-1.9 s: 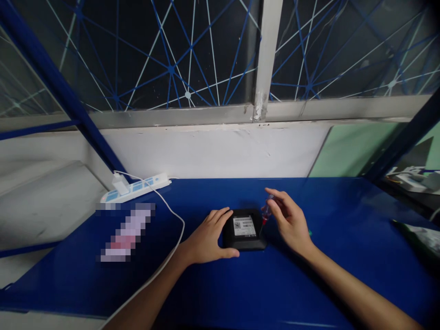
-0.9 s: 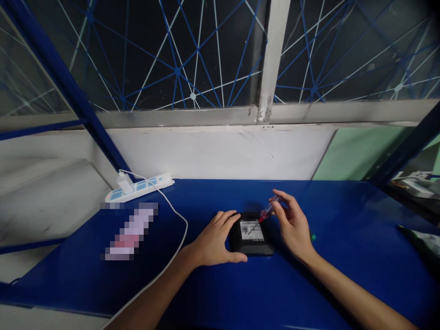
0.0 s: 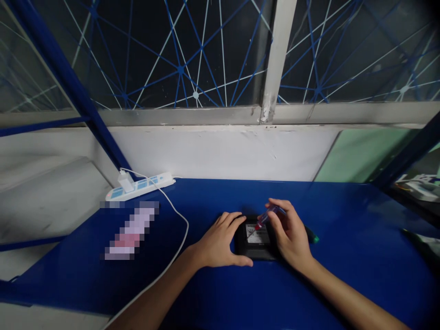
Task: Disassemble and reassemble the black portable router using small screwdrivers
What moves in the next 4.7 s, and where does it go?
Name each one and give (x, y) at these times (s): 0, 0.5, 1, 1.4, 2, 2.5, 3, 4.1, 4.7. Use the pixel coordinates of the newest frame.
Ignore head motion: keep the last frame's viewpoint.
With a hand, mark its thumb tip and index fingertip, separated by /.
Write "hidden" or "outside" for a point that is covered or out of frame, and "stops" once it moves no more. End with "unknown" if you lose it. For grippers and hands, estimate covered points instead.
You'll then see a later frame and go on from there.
small red and clear screwdriver: (261, 224) (259, 223) (259, 223) (258, 223) (258, 224) (259, 226) (258, 227) (278, 206) (276, 207)
right hand: (271, 214)/(269, 202) (271, 214)/(266, 199) (269, 216)/(264, 199) (269, 215)/(265, 199) (268, 217)/(265, 202) (266, 218)/(265, 203) (264, 220)/(265, 205) (282, 198)/(289, 186) (284, 195)/(285, 189)

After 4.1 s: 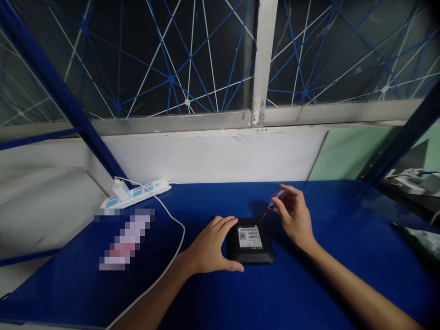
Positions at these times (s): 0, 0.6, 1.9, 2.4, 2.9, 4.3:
small red and clear screwdriver: (271, 207) (269, 209) (270, 210) (270, 208) (270, 209) (268, 220)
left hand: (244, 276)/(241, 221) (245, 276)/(241, 222) (244, 276)/(241, 222) (244, 277)/(240, 223) (244, 277)/(240, 222) (241, 267)/(237, 218)
right hand: (275, 199)/(281, 187) (276, 197)/(277, 190) (277, 196)/(278, 191) (280, 195)/(276, 190) (281, 195)/(278, 190) (269, 205)/(269, 193)

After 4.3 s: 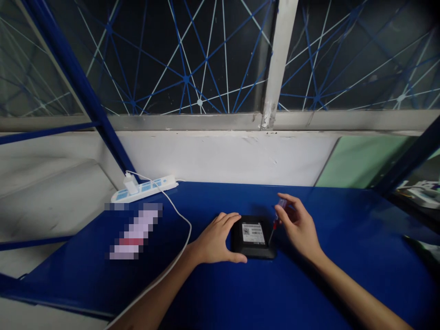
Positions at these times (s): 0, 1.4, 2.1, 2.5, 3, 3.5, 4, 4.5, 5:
black router shell with white label: (254, 237) (253, 238) (254, 237) (253, 237) (253, 237) (253, 238) (262, 249) stops
small red and clear screwdriver: (276, 223) (276, 224) (276, 225) (275, 226) (275, 224) (275, 223) (264, 230) (259, 232) (261, 233)
left hand: (247, 267)/(244, 218) (247, 268)/(244, 219) (247, 268)/(243, 220) (247, 268)/(243, 220) (247, 268)/(243, 219) (248, 269)/(244, 219) (256, 281)/(252, 226) (255, 281)/(248, 220) (256, 283)/(248, 221)
right hand: (277, 207)/(277, 196) (283, 210)/(278, 203) (281, 211)/(277, 202) (281, 212)/(277, 205) (281, 211)/(274, 199) (279, 213)/(280, 193) (269, 221)/(271, 205) (265, 226)/(267, 211) (266, 227)/(267, 211)

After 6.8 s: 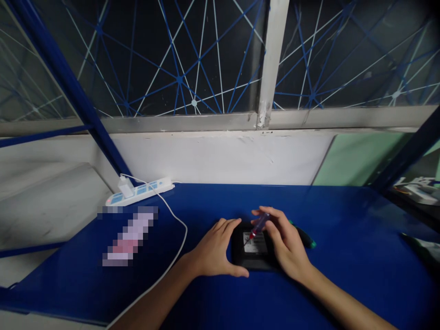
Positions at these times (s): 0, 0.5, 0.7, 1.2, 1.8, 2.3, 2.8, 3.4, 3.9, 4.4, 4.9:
small red and clear screwdriver: (255, 231) (256, 233) (254, 231) (255, 230) (261, 224) (269, 214) (273, 224) (278, 237) stops
green and black screwdriver: (302, 237) (302, 237) (302, 237) (302, 237) (302, 237) hidden hidden (299, 234) (307, 197) (292, 217) (295, 216)
right hand: (266, 223)/(260, 208) (261, 226)/(260, 213) (263, 225)/(260, 209) (265, 223)/(259, 210) (271, 217)/(271, 201) (268, 215)/(263, 204) (270, 216)/(270, 210) (304, 237)/(309, 237) (319, 195)/(319, 187) (300, 208)/(298, 198) (306, 209)/(303, 197)

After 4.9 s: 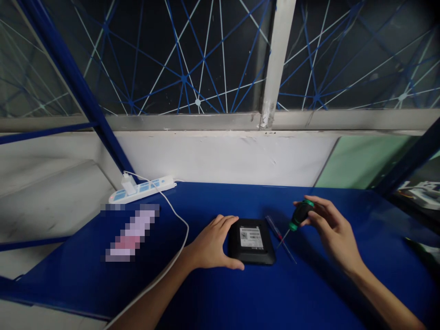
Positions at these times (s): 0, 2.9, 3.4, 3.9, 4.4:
green and black screwdriver: (298, 217) hidden (298, 228) hidden hidden

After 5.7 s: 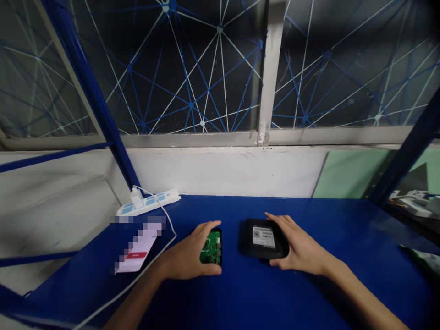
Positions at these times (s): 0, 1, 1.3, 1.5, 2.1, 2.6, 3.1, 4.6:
black router shell with white label: (264, 239) (259, 234) (254, 230) (255, 230) (253, 223) (253, 223) (239, 211) (260, 262)
small red and clear screwdriver: (282, 251) (282, 251) (282, 251) (282, 251) (282, 251) (282, 251) (282, 251) (273, 231)
left hand: (219, 273)/(220, 222) (258, 261)/(261, 210) (257, 255)/(251, 206) (258, 254)/(250, 206) (252, 242)/(244, 199) (249, 242)/(244, 200) (239, 236)/(232, 191) (260, 299)/(259, 240)
right hand: (274, 260)/(265, 213) (262, 266)/(263, 204) (256, 265)/(259, 207) (256, 260)/(259, 205) (256, 246)/(262, 201) (258, 244)/(261, 201) (268, 226)/(266, 206) (276, 223)/(277, 210)

